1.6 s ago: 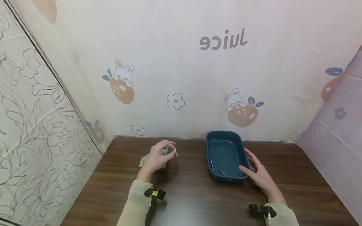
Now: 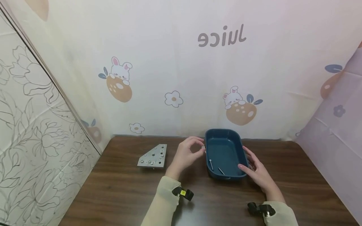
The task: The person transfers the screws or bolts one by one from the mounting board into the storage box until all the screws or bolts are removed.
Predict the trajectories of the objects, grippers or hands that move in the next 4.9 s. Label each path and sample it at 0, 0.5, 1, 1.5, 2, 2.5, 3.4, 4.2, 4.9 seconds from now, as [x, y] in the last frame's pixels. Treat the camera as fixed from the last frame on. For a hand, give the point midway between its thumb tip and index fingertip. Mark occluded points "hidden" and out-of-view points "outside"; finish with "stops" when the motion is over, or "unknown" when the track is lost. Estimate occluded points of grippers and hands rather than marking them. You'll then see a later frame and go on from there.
silver screw: [205, 151] [215, 155] [218, 159] [219, 163] [220, 165] [218, 165] [214, 166] stops
left hand: [210, 149] [221, 154] [225, 159] [227, 163] [227, 164] [227, 164] [227, 163] [227, 162] [224, 159]

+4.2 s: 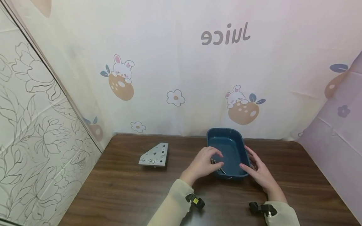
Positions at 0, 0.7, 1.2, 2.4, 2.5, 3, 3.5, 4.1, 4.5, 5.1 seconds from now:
left hand: [229, 161] [226, 159] [222, 157] [186, 153] [182, 153] [167, 153] [160, 154] [155, 156] [155, 157] [155, 160]

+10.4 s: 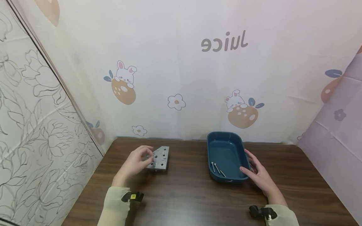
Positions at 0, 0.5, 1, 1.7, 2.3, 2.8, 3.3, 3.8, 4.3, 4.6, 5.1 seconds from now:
silver screw: [153, 161] [157, 158] [165, 155] [179, 153] [194, 153] [204, 154] [211, 156] [217, 159] [219, 162] stops
left hand: [158, 159] [161, 157] [169, 153] [184, 152] [199, 152] [210, 155] [217, 156] [223, 160] [225, 163] stops

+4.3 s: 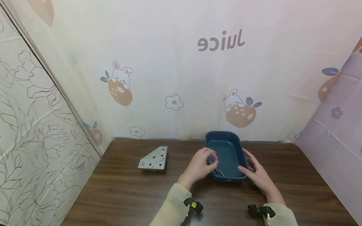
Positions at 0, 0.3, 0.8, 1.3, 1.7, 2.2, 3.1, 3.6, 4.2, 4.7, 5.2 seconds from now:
silver screw: [217, 162] [218, 163] [217, 164] [216, 167] stops
left hand: [223, 163] [224, 164] [224, 164] [223, 163] [223, 163] [223, 164] [219, 161] [212, 159] [194, 160] [186, 161] [174, 160]

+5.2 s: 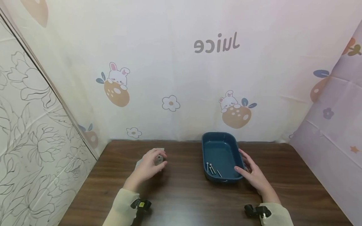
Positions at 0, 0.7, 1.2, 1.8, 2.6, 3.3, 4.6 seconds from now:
left hand: [171, 162] [156, 158] [150, 158] [149, 160] [148, 162] [148, 164] [144, 166]

